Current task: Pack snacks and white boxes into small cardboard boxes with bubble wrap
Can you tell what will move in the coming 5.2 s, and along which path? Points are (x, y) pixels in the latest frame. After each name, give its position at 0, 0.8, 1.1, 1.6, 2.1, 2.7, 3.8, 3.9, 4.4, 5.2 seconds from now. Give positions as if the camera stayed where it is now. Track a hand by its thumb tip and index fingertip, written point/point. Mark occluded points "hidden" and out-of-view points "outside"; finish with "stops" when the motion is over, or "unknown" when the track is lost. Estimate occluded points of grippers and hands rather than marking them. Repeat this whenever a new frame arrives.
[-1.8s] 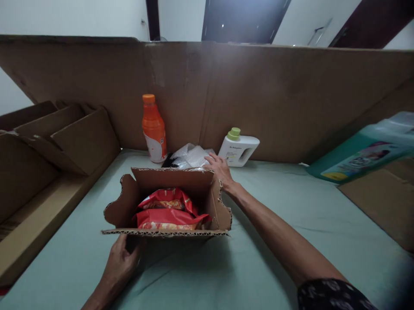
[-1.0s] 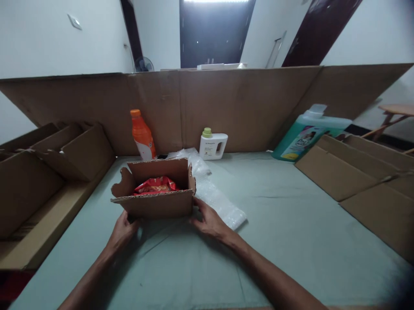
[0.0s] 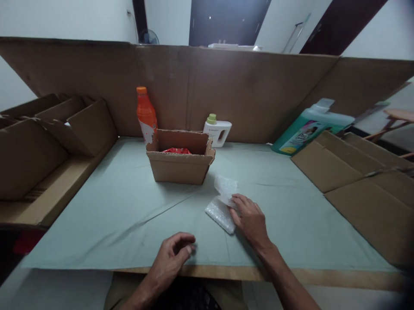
long bubble wrap strip: (226, 191) (214, 219) (209, 222) (217, 223) (212, 214) (212, 211) (213, 200) stops
folded bubble wrap strip: (220, 215) (186, 252) (164, 236) (125, 211) (125, 211) (125, 211) (132, 207) (126, 208) (149, 215) (185, 240)
left hand: (194, 246)/(194, 240) (175, 250)/(168, 225) (152, 235)/(151, 216) (120, 215)/(103, 199) (171, 195)/(162, 178) (167, 199)/(161, 180) (121, 211)/(117, 202) (118, 211)/(112, 202) (143, 213)/(146, 204) (179, 235)/(179, 218)
right hand: (234, 207)/(229, 202) (234, 201)/(233, 194) (230, 199)/(228, 198) (238, 192)/(237, 191) (213, 179)/(217, 164) (207, 177)/(204, 168) (150, 215)/(142, 207) (142, 212)/(134, 209) (170, 214)/(161, 210) (184, 222)/(186, 204)

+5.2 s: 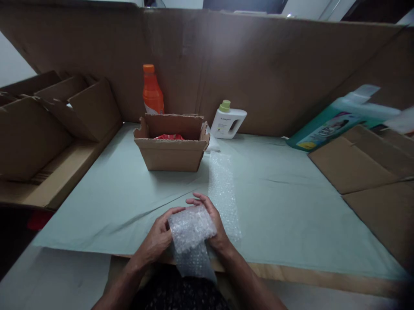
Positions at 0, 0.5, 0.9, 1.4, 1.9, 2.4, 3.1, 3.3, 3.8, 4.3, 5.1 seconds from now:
long bubble wrap strip: (224, 191) (224, 191) (224, 191) (224, 191) (225, 195) (220, 196) (223, 202) (222, 198) (223, 207) (220, 210) (213, 227)
folded bubble wrap strip: (192, 234) (220, 205) (223, 196) (225, 212) (223, 209) (219, 208) (222, 214) (219, 210) (221, 220) (218, 222) (213, 229)
left hand: (185, 228)/(185, 210) (211, 221)/(205, 204) (212, 212)/(207, 192) (215, 231)/(217, 219) (206, 229)/(212, 217) (202, 232)/(209, 228) (207, 225)/(206, 204) (210, 227)/(209, 204) (211, 223)/(213, 208) (208, 216)/(207, 200) (207, 217)/(196, 192)
right hand: (191, 215)/(193, 196) (232, 172)/(229, 179) (227, 169)/(229, 172) (225, 178)/(227, 181) (248, 237)/(234, 225) (244, 241)/(227, 228) (241, 242)/(236, 228) (230, 239)/(221, 232) (229, 241)/(225, 229) (227, 236)/(224, 223) (218, 232)/(215, 224)

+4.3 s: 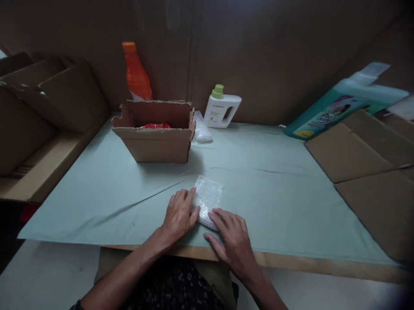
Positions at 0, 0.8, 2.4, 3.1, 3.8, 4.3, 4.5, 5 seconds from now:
small cardboard box with red snack bags: (157, 133) (157, 133) (159, 169) (160, 176) (207, 133) (246, 175) (238, 179) (331, 155)
long bubble wrap strip: (208, 200) (199, 217) hidden (266, 181) stops
folded bubble wrap strip: (206, 212) (200, 219) hidden (266, 181) stops
left hand: (195, 207)/(195, 190) (190, 208)/(182, 183) (139, 184)/(153, 181) (146, 197)/(142, 184) (162, 169)/(153, 151) (202, 185)/(199, 181) (202, 187)/(196, 187) (277, 183)/(264, 159)
right hand: (212, 225)/(210, 213) (203, 221)/(201, 214) (177, 157)/(177, 158) (192, 195)/(195, 180) (221, 171)/(226, 169) (258, 213)/(264, 198) unknown

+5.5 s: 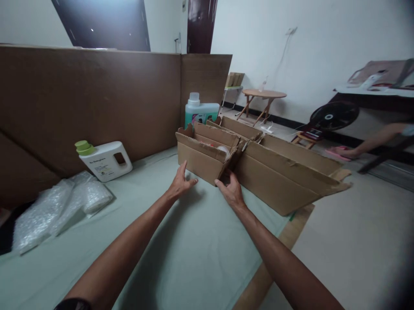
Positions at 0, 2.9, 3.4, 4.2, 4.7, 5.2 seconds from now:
small cardboard box with red snack bags: (206, 156) (187, 154) stops
long bubble wrap strip: hidden outside (44, 205) (87, 254) (95, 251) (103, 247)
folded bubble wrap piece: hidden (65, 194) (65, 194) (65, 194) (71, 211) (45, 303)
right hand: (216, 179)/(223, 168) outside (73, 218)/(72, 223) (91, 231)/(85, 232) (92, 228)/(80, 234) outside

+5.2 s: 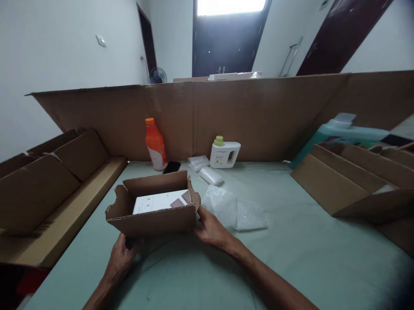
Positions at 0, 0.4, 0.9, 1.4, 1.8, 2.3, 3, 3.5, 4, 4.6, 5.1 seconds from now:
small cardboard box with white box inside: (155, 207) (190, 193) (188, 196) stops
long bubble wrap strip: (249, 216) (235, 207) (259, 215) (235, 258) (201, 258) (200, 260) (202, 261) (202, 261) (202, 261) (201, 260) (190, 250)
left hand: (141, 235)/(136, 229) (169, 215)/(166, 215) unknown
right hand: (191, 225)/(184, 202) (231, 210)/(233, 190) (276, 201)/(276, 196) (222, 268)/(217, 257) (203, 286)/(195, 276) unknown

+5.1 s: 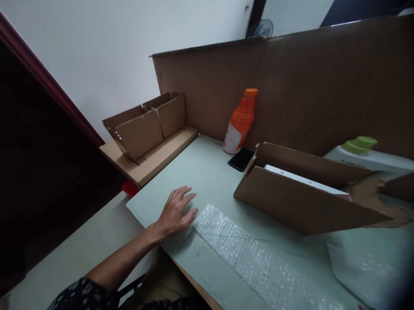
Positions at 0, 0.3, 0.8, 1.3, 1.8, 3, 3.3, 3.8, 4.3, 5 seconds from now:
small cardboard box with white box inside: (304, 191) (304, 191) (304, 191) (299, 195) (296, 188) stops
long bubble wrap strip: (259, 263) (261, 270) (257, 271) (267, 278) (263, 273) outside outside (267, 299) (269, 297) (283, 291)
left hand: (193, 212)/(195, 198) (212, 218)/(210, 210) (207, 222)/(207, 201) (252, 201)/(249, 182) (215, 227)/(217, 217) outside/(263, 275) outside/(239, 265) (232, 307)/(235, 268) outside/(244, 280) (241, 297)/(250, 275)

